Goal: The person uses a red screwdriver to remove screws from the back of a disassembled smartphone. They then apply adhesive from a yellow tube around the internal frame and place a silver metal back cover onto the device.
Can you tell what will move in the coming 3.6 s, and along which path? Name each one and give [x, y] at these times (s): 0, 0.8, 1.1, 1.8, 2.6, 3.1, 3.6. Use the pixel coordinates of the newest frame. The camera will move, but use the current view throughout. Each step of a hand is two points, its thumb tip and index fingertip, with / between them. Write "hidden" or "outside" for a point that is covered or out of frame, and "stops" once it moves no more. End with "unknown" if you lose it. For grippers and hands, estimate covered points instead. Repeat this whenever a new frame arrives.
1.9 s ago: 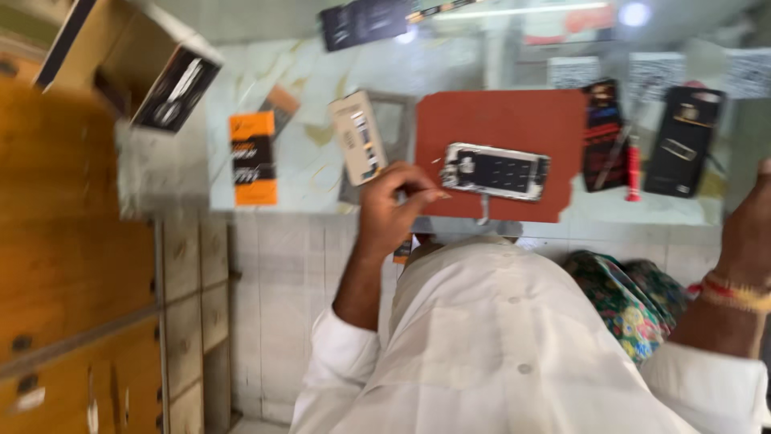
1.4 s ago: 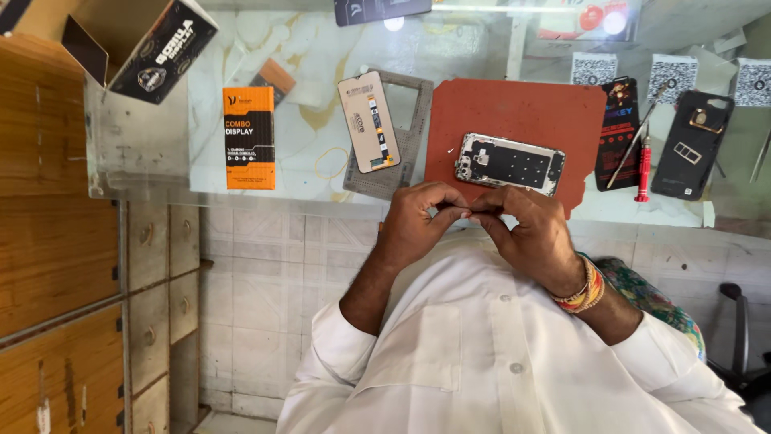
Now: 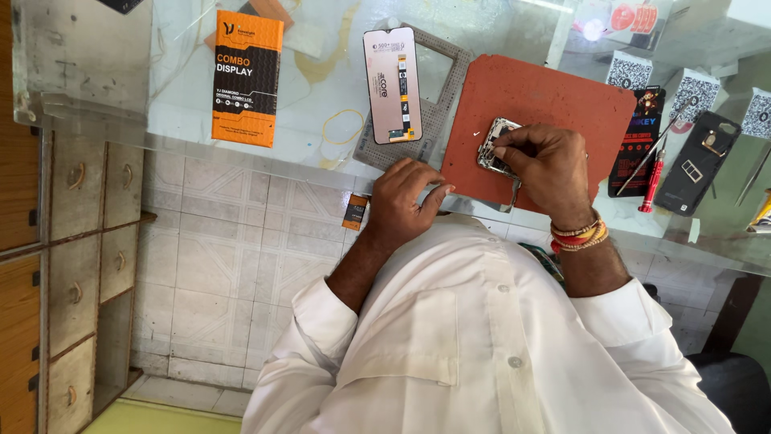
left hand: [449, 184]/[438, 182] [449, 183]/[439, 181] [449, 184]/[439, 182] [446, 187]/[437, 181] [447, 187]/[437, 179] [451, 187]/[445, 177] [481, 171]/[489, 170]
right hand: [500, 149]/[501, 141] [497, 148]/[502, 141] [494, 149]/[500, 141] [500, 169]/[491, 153] [503, 167]/[491, 151] outside [689, 205]/[703, 204]

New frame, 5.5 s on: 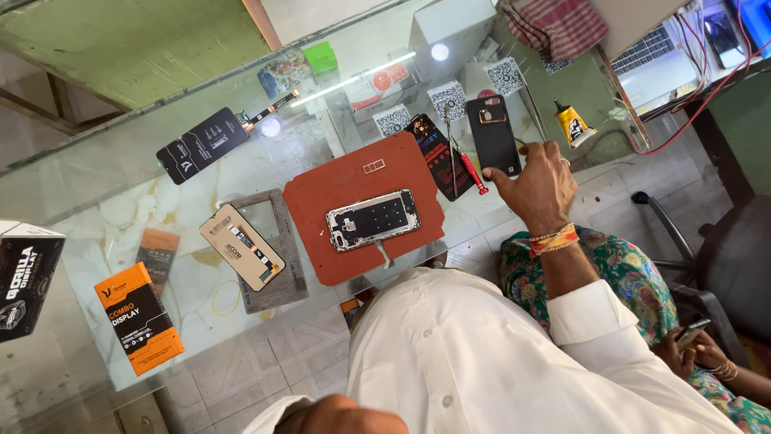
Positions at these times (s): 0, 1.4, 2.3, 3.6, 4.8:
silver phone back cover with black inside: [493, 137] [396, 189] [375, 212] [374, 205] [366, 229]
left hand: outside [322, 251]/[333, 243] [367, 223]/[354, 227] [347, 210]/[347, 196] [333, 222]/[335, 223]
right hand: [487, 173]/[526, 155] [439, 185]/[444, 194] [411, 209]/[426, 204] [389, 232]/[393, 212] [352, 269]/[339, 265]

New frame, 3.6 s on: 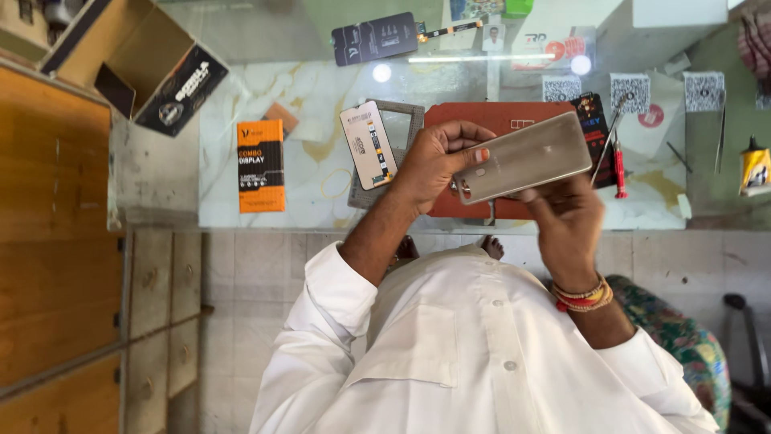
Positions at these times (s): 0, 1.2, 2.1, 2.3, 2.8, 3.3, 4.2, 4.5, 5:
silver phone back cover with black inside: [523, 158] [500, 178] [496, 180] [488, 180] [489, 189] [487, 185] [509, 171] [504, 171] [506, 177]
left hand: [488, 153]/[491, 141] [467, 159]/[467, 162] [481, 183]/[472, 177] [478, 180]/[481, 174] [473, 208]/[474, 177] [468, 199]/[478, 172] [491, 182]/[507, 160] [488, 184]/[504, 162] [487, 186]/[507, 167]
right hand: [524, 189]/[538, 172] [464, 210]/[452, 202] [466, 217]/[456, 213] [470, 218]/[459, 212] [465, 219]/[463, 215] [469, 212]/[462, 209] [484, 210]/[478, 197] stops

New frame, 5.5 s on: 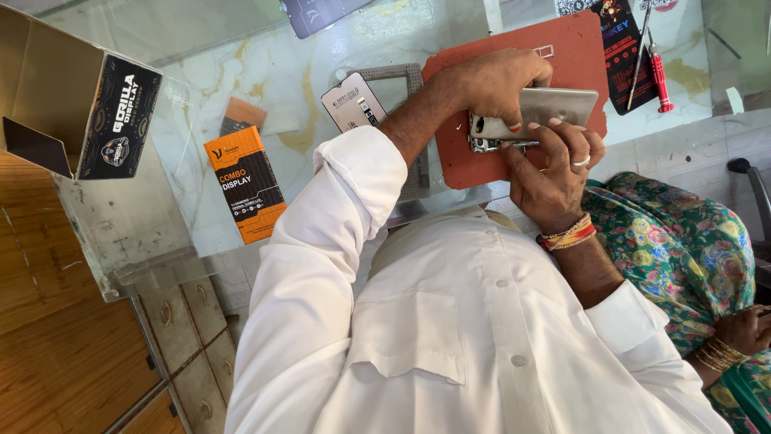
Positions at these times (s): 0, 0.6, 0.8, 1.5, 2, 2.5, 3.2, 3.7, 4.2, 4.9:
left hand: [512, 130]/[532, 98] [510, 128]/[530, 96] [511, 129]/[531, 96] [512, 128]/[532, 98] [512, 127]/[528, 96] [513, 129]/[526, 96] [520, 82]/[508, 48] [462, 148]/[445, 112] [482, 151]/[478, 85] [484, 151]/[480, 82]
right hand: [514, 155]/[505, 149] [517, 155]/[505, 147] [516, 157]/[502, 148] [514, 156]/[502, 148] [513, 165]/[503, 153] [540, 144]/[564, 96] [560, 147]/[550, 108] [560, 147]/[547, 115] stops

